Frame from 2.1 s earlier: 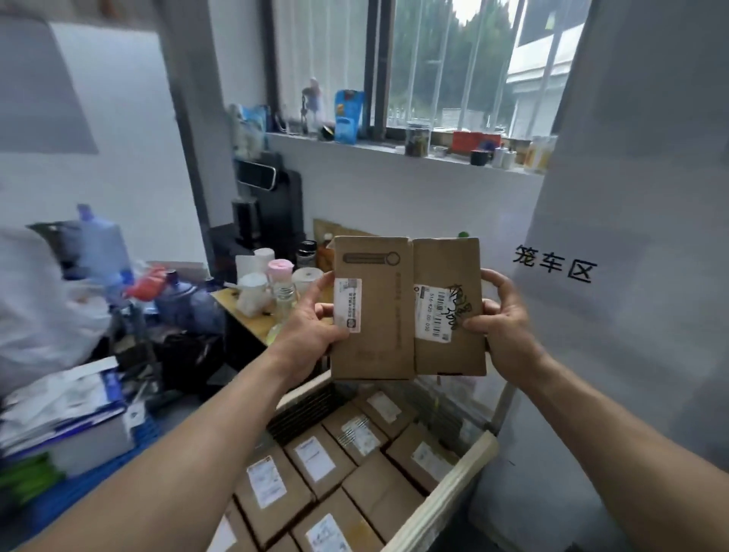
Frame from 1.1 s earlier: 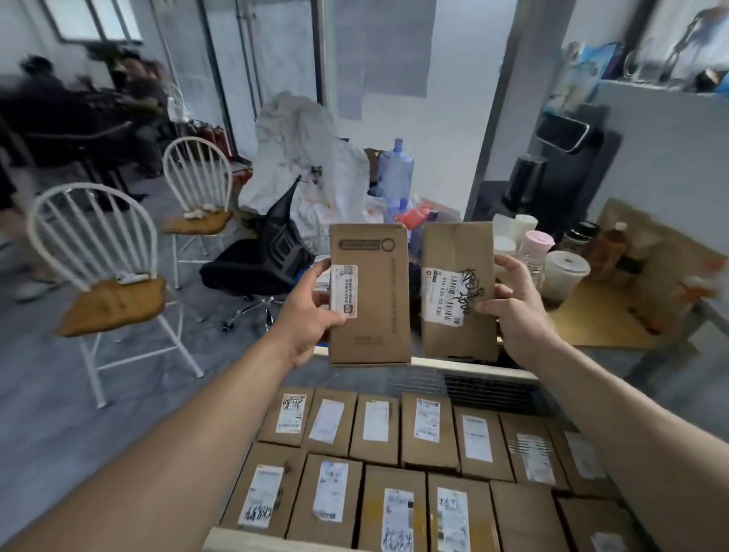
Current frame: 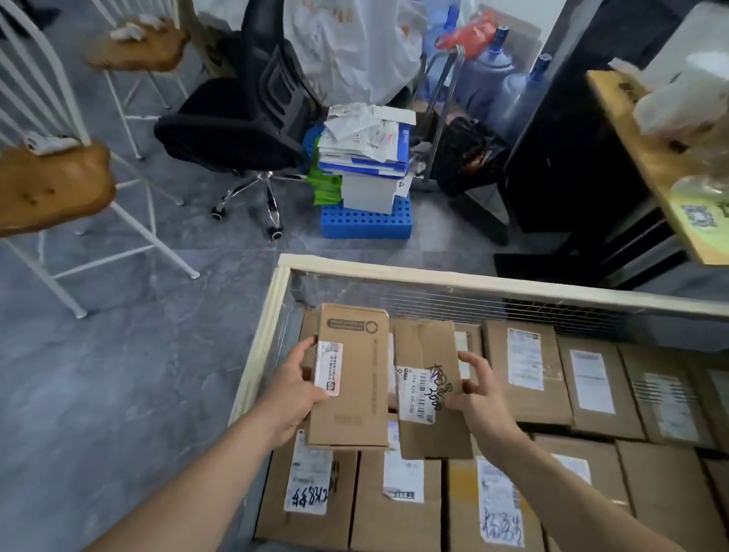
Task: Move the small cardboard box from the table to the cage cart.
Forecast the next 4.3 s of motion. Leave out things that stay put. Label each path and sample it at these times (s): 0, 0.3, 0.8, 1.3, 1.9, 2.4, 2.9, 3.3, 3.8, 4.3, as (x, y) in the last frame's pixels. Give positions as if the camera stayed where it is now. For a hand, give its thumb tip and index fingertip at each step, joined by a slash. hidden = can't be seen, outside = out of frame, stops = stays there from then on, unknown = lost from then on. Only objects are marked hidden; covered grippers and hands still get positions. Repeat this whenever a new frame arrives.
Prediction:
cardboard box with printed logo and small label: (351, 377) (339, 366) (330, 355) (335, 350) hidden hidden hidden hidden hidden hidden
narrow cardboard box with scribbled barcode label: (431, 387) (407, 371) (383, 365) (378, 366) (378, 366) hidden hidden hidden hidden hidden
left hand: (328, 401)/(314, 338) (320, 381)/(307, 334) (308, 362)/(309, 334) (342, 347)/(328, 319) (613, 283)/(566, 224) unknown
right hand: (448, 405)/(452, 357) (419, 379)/(425, 343) (395, 365)/(389, 344) (409, 362)/(422, 336) (687, 298)/(713, 267) unknown

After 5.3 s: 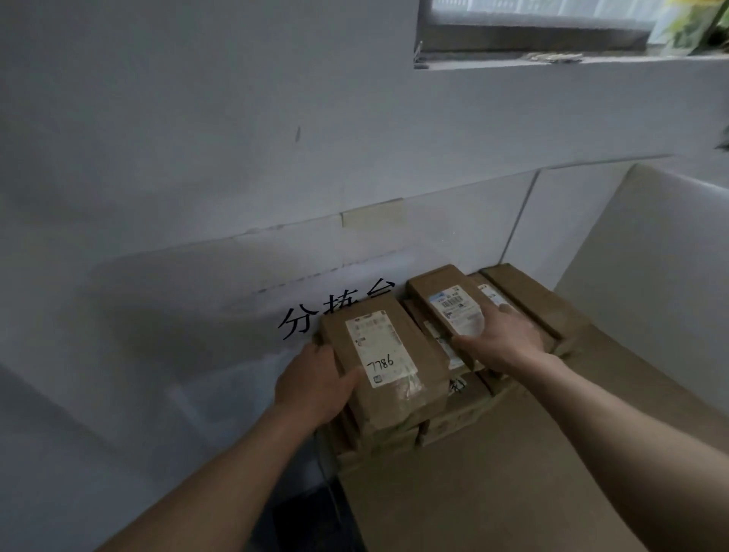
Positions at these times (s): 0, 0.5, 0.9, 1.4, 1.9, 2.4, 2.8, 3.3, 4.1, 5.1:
cardboard box with white label marked 7786: (383, 359) (385, 356) (377, 365) (366, 366) (364, 329) (308, 326) (154, 512) hidden hidden hidden
narrow cardboard box with blue-cornered label: (452, 310) (448, 312) (448, 343) (452, 354) (488, 321) (505, 293) (482, 324) outside hidden hidden
left hand: (364, 364)/(343, 361) (362, 365)/(351, 363) (353, 361)/(348, 349) (342, 377)/(338, 341) (319, 349)/(314, 293) (242, 374)/(212, 274) outside unknown
right hand: (447, 338)/(475, 307) (444, 336)/(465, 319) (465, 350)/(480, 332) (478, 369)/(480, 337) (515, 352)/(518, 306) (551, 335)/(564, 256) (553, 370)/(565, 266) unknown

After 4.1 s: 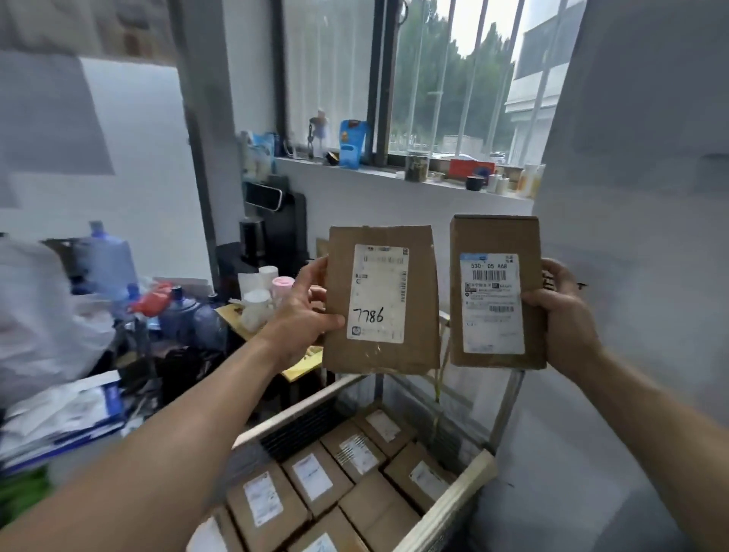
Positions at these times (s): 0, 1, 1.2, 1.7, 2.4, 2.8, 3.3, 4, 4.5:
cardboard box with white label marked 7786: (382, 299) (207, 376) (186, 427) (186, 543) outside outside (205, 523) hidden hidden
narrow cardboard box with blue-cornered label: (497, 291) (285, 337) (268, 377) (269, 491) (260, 513) (255, 514) (256, 520) (256, 520) hidden
left hand: (343, 322)/(335, 261) (173, 422)/(150, 374) (154, 473)/(129, 426) outside/(133, 550) outside outside (208, 495)/(189, 480) (338, 343)/(318, 329) (503, 328)/(483, 304)
right hand: (522, 301)/(527, 267) (298, 332)/(295, 312) (282, 371)/(276, 350) (275, 478)/(270, 459) (266, 496)/(267, 484) (264, 505)/(261, 504) (262, 472)/(264, 452) (361, 333)/(377, 309) (541, 333)/(567, 314)

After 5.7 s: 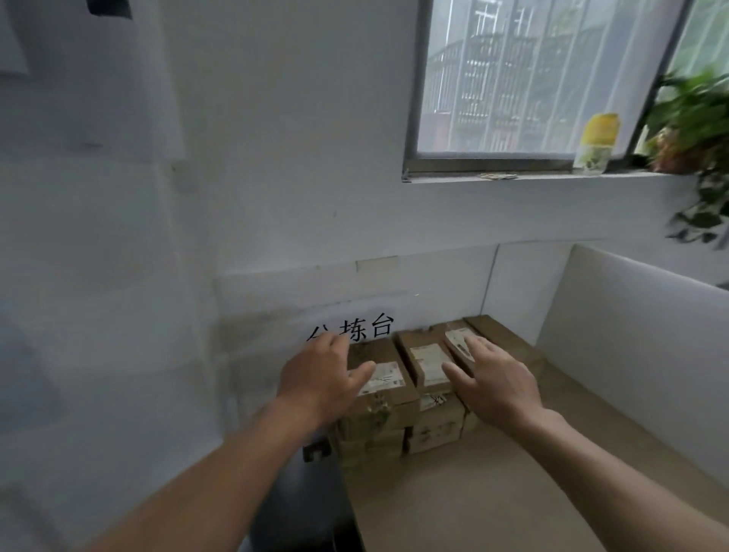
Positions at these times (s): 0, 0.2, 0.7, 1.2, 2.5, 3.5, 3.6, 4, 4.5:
wide taped cardboard box with horizontal label: (377, 385) (377, 385) (377, 385) (377, 385) (374, 378) (305, 323) (283, 328) (114, 383) outside
small crumpled cardboard box with yellowish label: (428, 362) (428, 362) (428, 362) (428, 362) (439, 357) (450, 289) (442, 289) (368, 323) (241, 337)
left hand: (371, 358)/(348, 337) (401, 338)/(382, 321) (404, 330)/(394, 322) (361, 358)/(350, 351) (350, 389)/(338, 353) (266, 358)/(249, 291) (245, 369)/(222, 295) (38, 444)/(38, 338) outside
right hand: (444, 357)/(465, 328) (469, 346)/(491, 324) (455, 342)/(475, 337) (428, 359)/(443, 360) (442, 368)/(448, 356) (459, 314)/(465, 290) (450, 318)/(459, 290) (364, 368)/(394, 319) (230, 401)/(275, 320)

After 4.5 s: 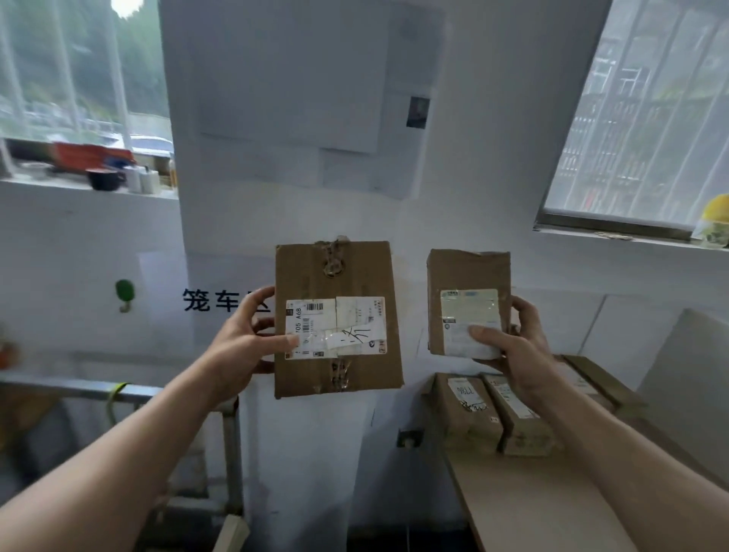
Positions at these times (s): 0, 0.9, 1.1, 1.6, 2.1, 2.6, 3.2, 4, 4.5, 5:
wide taped cardboard box with horizontal label: (337, 319) (164, 407) (46, 472) outside outside outside outside outside outside outside
small crumpled cardboard box with yellowish label: (469, 304) (318, 322) (240, 348) outside outside outside outside outside outside outside
left hand: (299, 346)/(286, 292) (111, 493)/(38, 409) outside outside outside outside outside outside outside outside
right hand: (471, 333)/(495, 297) (333, 351)/(341, 317) (262, 374)/(265, 334) (25, 496)/(43, 441) outside outside outside outside outside outside

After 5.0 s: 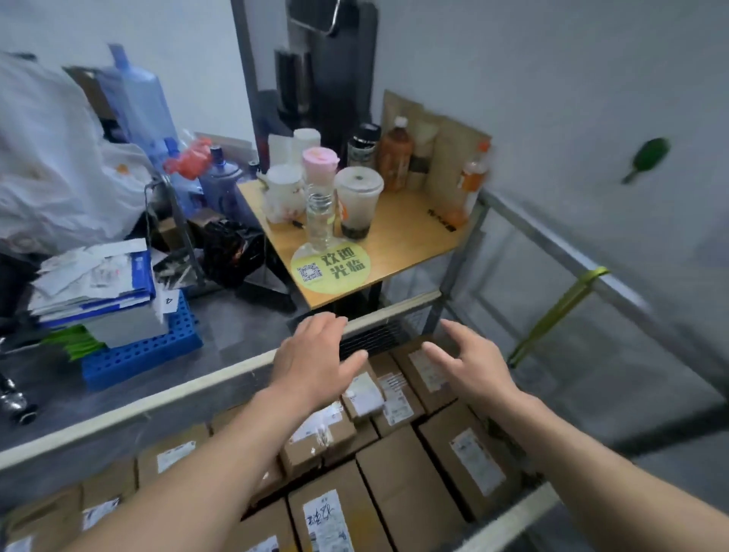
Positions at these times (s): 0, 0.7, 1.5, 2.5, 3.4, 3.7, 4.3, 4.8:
left hand: (363, 346)/(345, 314) outside unknown
right hand: (424, 341)/(441, 316) outside unknown

